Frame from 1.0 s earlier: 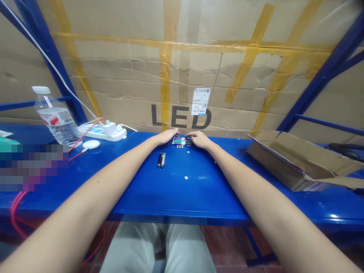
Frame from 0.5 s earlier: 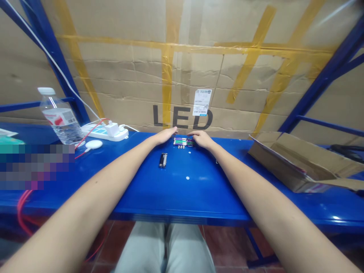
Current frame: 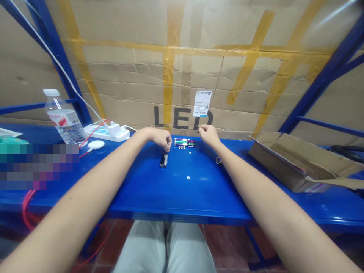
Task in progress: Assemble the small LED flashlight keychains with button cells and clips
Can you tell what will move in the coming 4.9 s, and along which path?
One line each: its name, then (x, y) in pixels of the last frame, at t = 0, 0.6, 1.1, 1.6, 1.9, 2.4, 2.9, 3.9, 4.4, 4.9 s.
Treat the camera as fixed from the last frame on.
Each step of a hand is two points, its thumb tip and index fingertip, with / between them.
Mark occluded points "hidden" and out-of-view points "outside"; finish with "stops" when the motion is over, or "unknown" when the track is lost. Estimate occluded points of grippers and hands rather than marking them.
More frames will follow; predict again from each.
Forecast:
silver mini flashlight body: (166, 160) (166, 160) (166, 160) (169, 160) (178, 164) (179, 166) (189, 168) (190, 149) stops
left hand: (167, 151)/(167, 151) (173, 153)/(172, 153) (170, 155)/(171, 151) (169, 159)/(170, 155) (179, 150)/(178, 149) (179, 148)/(185, 151) unknown
right hand: (201, 130)/(198, 134) (196, 131)/(194, 136) (196, 133)/(194, 137) (197, 133)/(195, 139) (190, 139)/(193, 145) (185, 173)/(188, 173) (198, 172)/(198, 171) (190, 153)/(189, 150) (190, 154)/(189, 153) (191, 155)/(188, 154)

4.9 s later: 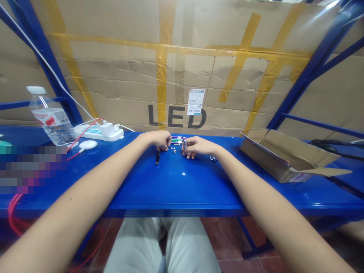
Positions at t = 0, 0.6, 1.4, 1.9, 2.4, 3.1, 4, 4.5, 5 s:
silver mini flashlight body: (184, 147) (189, 142) (189, 141) (190, 140) stops
silver button cell: (169, 147) (189, 138) hidden hidden hidden hidden hidden hidden hidden
left hand: (165, 150)/(168, 148) (187, 140)/(189, 140) (188, 139)/(187, 139) (187, 139)/(189, 138) (188, 141)/(190, 138) (189, 138)/(192, 137) stops
right hand: (186, 153)/(183, 151) (188, 145)/(186, 144) (188, 145)/(185, 143) (191, 142)/(185, 141) (194, 137)/(188, 139) (192, 139)/(186, 138) stops

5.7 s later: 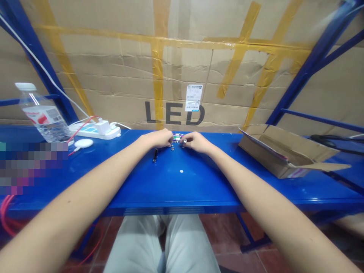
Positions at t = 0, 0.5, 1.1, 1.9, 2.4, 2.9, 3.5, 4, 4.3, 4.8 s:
silver mini flashlight body: (184, 142) (184, 142) (185, 142) (184, 141) (184, 141) (184, 141) (183, 139) (172, 127) (174, 129) (177, 132)
small silver end cap: (172, 149) (172, 149) (172, 149) (172, 149) (172, 149) (172, 149) (172, 149) (171, 149) (182, 133) (184, 134)
silver button cell: (171, 144) (171, 142) (186, 136) hidden hidden hidden hidden hidden hidden hidden
silver button cell: (173, 145) (173, 145) (173, 145) (173, 145) (172, 144) (183, 134) (183, 134) hidden hidden hidden
left hand: (168, 145)/(169, 147) (166, 146)/(168, 147) (184, 140)/(186, 140) (170, 143)/(175, 145) (170, 146)/(171, 147) (182, 135)/(184, 133) (181, 137)/(183, 136) (175, 126)/(173, 124) (177, 130)/(176, 127) (182, 134)/(182, 133)
right hand: (185, 145)/(180, 145) (185, 145)/(179, 145) (184, 145)/(182, 145) (184, 145)/(182, 144) (184, 145)/(183, 144) (185, 145)/(182, 144) (180, 142)/(179, 142) (172, 150)/(170, 151) (182, 135)/(182, 135) (185, 134)/(185, 135)

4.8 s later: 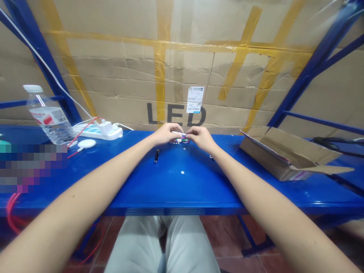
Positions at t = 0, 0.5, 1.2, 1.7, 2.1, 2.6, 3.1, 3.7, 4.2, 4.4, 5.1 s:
silver mini flashlight body: (179, 133) (181, 134) (182, 138) (184, 139) (186, 137) hidden hidden (185, 134) (182, 133) (181, 133) (176, 138)
metal keychain clip: (211, 157) (211, 157) (211, 157) (211, 157) (211, 157) (211, 157) (211, 157) (209, 155) (184, 142) (185, 139) (180, 143)
left hand: (183, 136)/(183, 135) (185, 135)/(183, 133) (182, 140)/(177, 140) (185, 140)/(184, 141) (189, 139)/(186, 139) (190, 137)/(190, 143) (188, 135)/(188, 139) (184, 135)/(184, 135) (182, 133)/(184, 133) (182, 133)/(183, 133) (176, 138)/(177, 137)
right hand: (187, 136)/(186, 136) (187, 135)/(188, 142) (186, 139)/(189, 145) (185, 141)/(189, 146) (188, 139)/(190, 144) (192, 136)/(199, 138) (192, 134)/(196, 139) (207, 155)/(209, 154) (187, 145)/(188, 145) (185, 139)/(188, 138) (183, 144)/(183, 144)

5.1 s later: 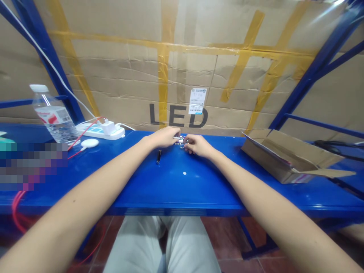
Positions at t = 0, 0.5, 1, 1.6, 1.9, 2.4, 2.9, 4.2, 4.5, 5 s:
metal keychain clip: (183, 144) (178, 147) (178, 148) (179, 147) (178, 147) (185, 145) (191, 146) (193, 148) stops
left hand: (178, 139)/(179, 138) (171, 145)/(174, 146) (171, 145)/(178, 147) (174, 147)/(173, 145) (173, 147)/(173, 146) (173, 137)/(173, 133) (179, 123)/(183, 124) (163, 112)/(182, 125) stops
right hand: (185, 145)/(185, 145) (182, 147)/(178, 148) (183, 147)/(178, 149) (183, 147)/(179, 150) (183, 147)/(180, 149) (183, 143)/(182, 142) (184, 138)/(185, 140) (184, 140)/(190, 146) (184, 140)/(190, 146) (185, 141)/(187, 145)

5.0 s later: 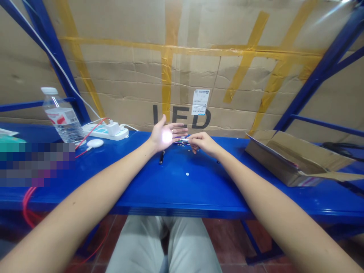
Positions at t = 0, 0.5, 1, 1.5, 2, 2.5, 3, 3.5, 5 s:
silver mini flashlight body: (186, 140) (186, 139) (185, 139) (186, 141) (186, 140) (186, 140) (186, 140) (186, 140) (180, 134)
metal keychain clip: (197, 149) (197, 148) (197, 149) (198, 150) (198, 149) (198, 149) (198, 149) (198, 150) (188, 131)
left hand: (166, 112)/(186, 125) (166, 113)/(185, 125) (165, 112)/(185, 124) (165, 112)/(184, 124) (165, 112)/(184, 125) (166, 113)/(185, 125) (166, 112)/(185, 125) (187, 139)/(186, 139) (176, 134)/(176, 135)
right hand: (188, 142)/(190, 146) (189, 141)/(190, 146) (189, 142)/(191, 147) (190, 143)/(191, 147) (189, 140)/(193, 146) (190, 140)/(192, 145) (189, 140)/(192, 145) (186, 141)/(184, 142) (191, 131)/(189, 130)

